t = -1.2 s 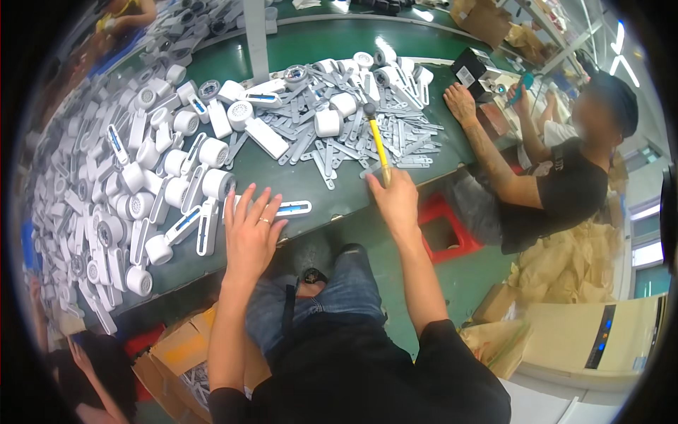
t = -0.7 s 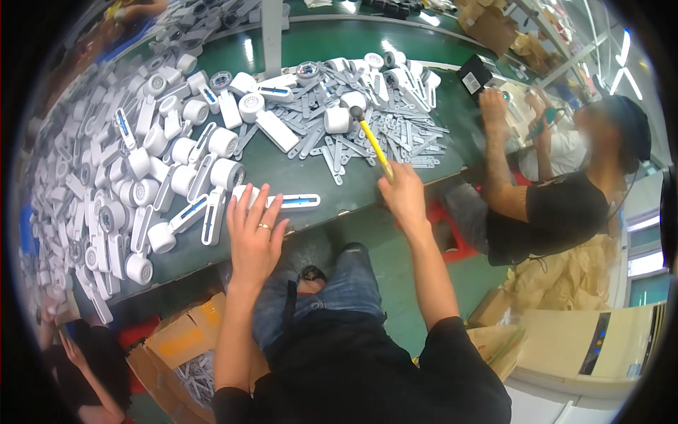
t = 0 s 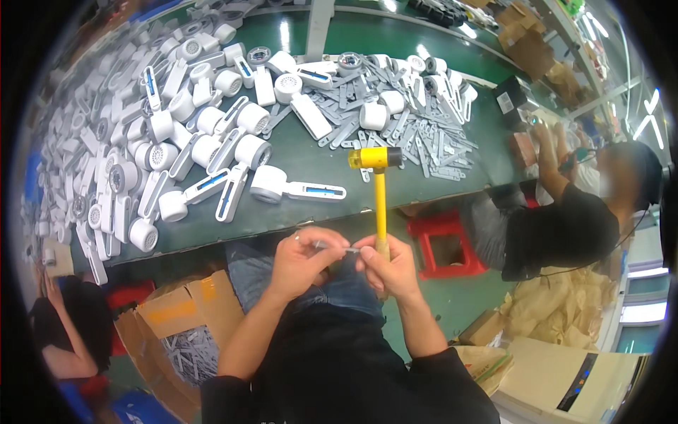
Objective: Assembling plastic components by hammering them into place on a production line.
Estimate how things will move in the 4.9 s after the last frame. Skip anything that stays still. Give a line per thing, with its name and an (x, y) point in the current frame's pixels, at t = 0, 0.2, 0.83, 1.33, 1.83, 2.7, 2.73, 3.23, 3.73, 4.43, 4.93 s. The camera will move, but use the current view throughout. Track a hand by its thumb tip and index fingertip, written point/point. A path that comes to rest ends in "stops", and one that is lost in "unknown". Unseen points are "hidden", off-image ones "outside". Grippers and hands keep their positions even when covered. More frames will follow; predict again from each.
yellow-handled mallet: (380, 207) (367, 211) (337, 154) (323, 158) (349, 159) (370, 179) (377, 188) (382, 222) (367, 221) (383, 217) (366, 211)
white plastic handheld fan housing: (297, 188) (297, 188) (296, 187) (297, 191) (300, 193) (306, 195) (308, 194) (311, 192) (313, 191) (331, 181) (328, 178)
gray plastic cover strip: (337, 248) (331, 255) (316, 188) (318, 191) (321, 195) (323, 194) (325, 194) (329, 192) (329, 190) (323, 186) (322, 182)
left hand: (343, 244)/(340, 238) (329, 261)/(331, 243) (300, 198)/(295, 172) (302, 199)/(300, 187) (303, 203)/(299, 191) (308, 202)/(321, 195) (309, 202)/(322, 195) (313, 201)/(323, 194) (313, 201)/(324, 191) (311, 214)/(314, 194) (308, 198)/(314, 183)
right hand: (364, 248)/(358, 241) (356, 254)/(347, 249) (335, 191)/(332, 183) (333, 194)/(331, 188) (335, 190)/(328, 192) (372, 210)/(365, 191) (385, 218)/(376, 196) (389, 260)/(384, 230) (379, 251)/(377, 224) (392, 252)/(387, 226) (371, 248)/(374, 218)

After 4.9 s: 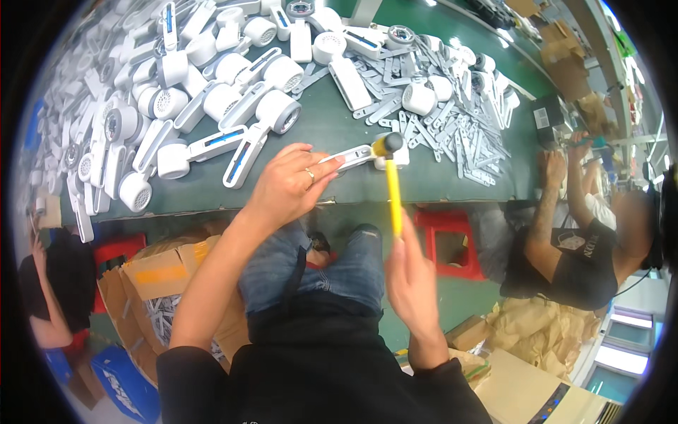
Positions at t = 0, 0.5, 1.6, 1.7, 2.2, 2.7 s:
yellow-handled mallet: (395, 201) (411, 192) (417, 129) (400, 118) (413, 120) (513, 150)
white plastic handheld fan housing: (361, 157) (361, 155) (210, 210) (120, 223) (53, 201) hidden
gray plastic cover strip: (349, 158) (348, 157) (197, 227) (117, 245) (56, 205) hidden
left hand: (331, 174)/(343, 159) (331, 175)/(342, 161) (197, 253)/(184, 247) (129, 267)/(114, 262) (61, 203)/(58, 208) (135, 226)/(137, 243)
right hand: (394, 244)/(402, 210) (402, 248)/(415, 207) (405, 170)/(409, 146) (390, 158)/(392, 138) (402, 152)/(405, 133) (490, 176)/(489, 166)

